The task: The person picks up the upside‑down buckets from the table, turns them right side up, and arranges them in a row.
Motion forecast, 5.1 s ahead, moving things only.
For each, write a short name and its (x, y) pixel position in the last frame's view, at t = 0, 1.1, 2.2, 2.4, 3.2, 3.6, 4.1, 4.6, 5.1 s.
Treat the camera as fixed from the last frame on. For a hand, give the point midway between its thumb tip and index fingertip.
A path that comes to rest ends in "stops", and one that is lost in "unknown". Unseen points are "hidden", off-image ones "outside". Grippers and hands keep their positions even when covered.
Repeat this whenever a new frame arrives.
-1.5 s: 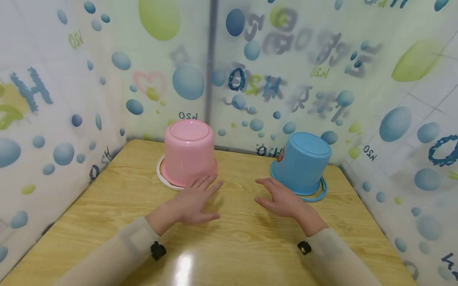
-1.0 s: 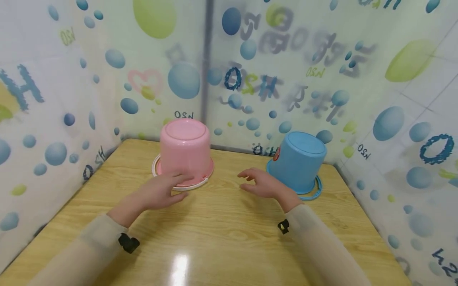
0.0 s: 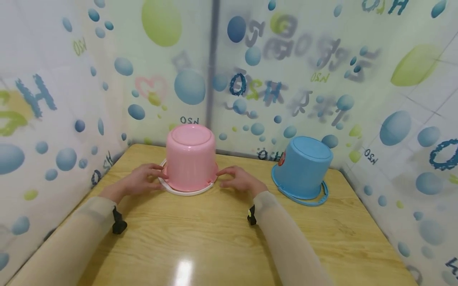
pink plastic bucket with white handle: (190, 160) (193, 161) (195, 162) (194, 161) (189, 154) (191, 146) (192, 143) (191, 147) (193, 155)
left hand: (163, 184) (164, 185) (166, 189) (166, 189) (161, 184) (161, 170) (162, 156) (158, 145) (158, 140)
right hand: (214, 180) (213, 183) (215, 185) (216, 185) (213, 175) (215, 170) (217, 156) (217, 151) (221, 146)

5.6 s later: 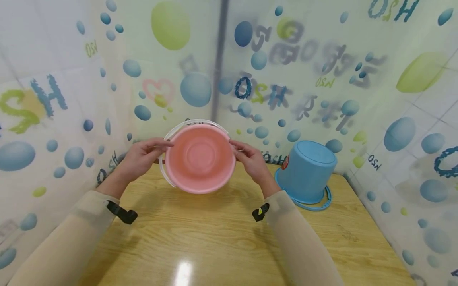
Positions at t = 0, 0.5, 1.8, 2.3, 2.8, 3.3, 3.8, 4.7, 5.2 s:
left hand: (166, 144) (167, 139) (173, 127) (174, 127) (172, 126) (172, 127) (166, 129) (160, 151) (207, 181)
right hand: (228, 146) (228, 142) (230, 140) (231, 140) (228, 138) (228, 138) (235, 142) (255, 178) (275, 188)

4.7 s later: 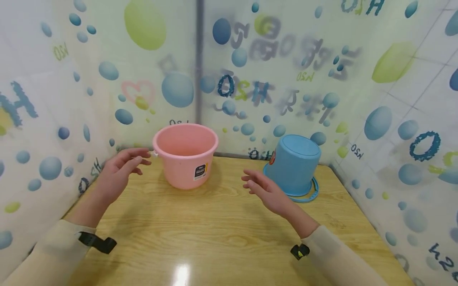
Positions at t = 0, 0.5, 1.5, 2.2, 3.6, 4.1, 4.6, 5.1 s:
blue plastic bucket: (293, 165) (293, 165) (293, 165) (293, 165) (289, 167) (286, 166) stops
left hand: (142, 154) (191, 182) (260, 185) (269, 188) (266, 192) (265, 191) (258, 189) (260, 192)
right hand: (241, 176) (261, 185) (308, 190) (306, 198) (301, 200) (303, 196) (294, 199) (293, 201)

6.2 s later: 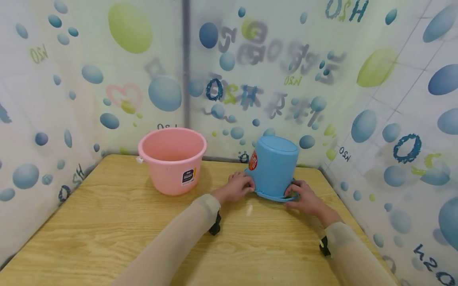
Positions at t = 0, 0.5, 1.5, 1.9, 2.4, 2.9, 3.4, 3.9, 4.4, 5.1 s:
blue plastic bucket: (273, 168) (274, 163) (276, 156) (271, 164) (275, 155) (273, 160) (273, 164) (275, 169) stops
left hand: (249, 191) (251, 186) (254, 157) (248, 151) (246, 148) (245, 149) (247, 148) (250, 150) (250, 150) (247, 152)
right hand: (283, 201) (284, 194) (294, 166) (302, 159) (299, 159) (299, 159) (298, 157) (302, 161) (303, 162) (301, 170)

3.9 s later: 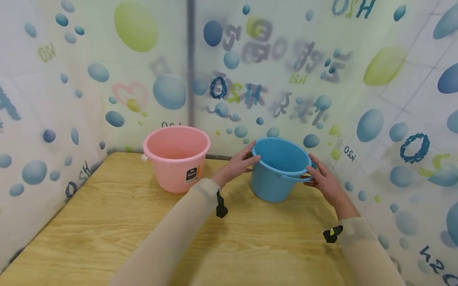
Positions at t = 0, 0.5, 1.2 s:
right hand: (306, 161) (307, 161) (305, 170)

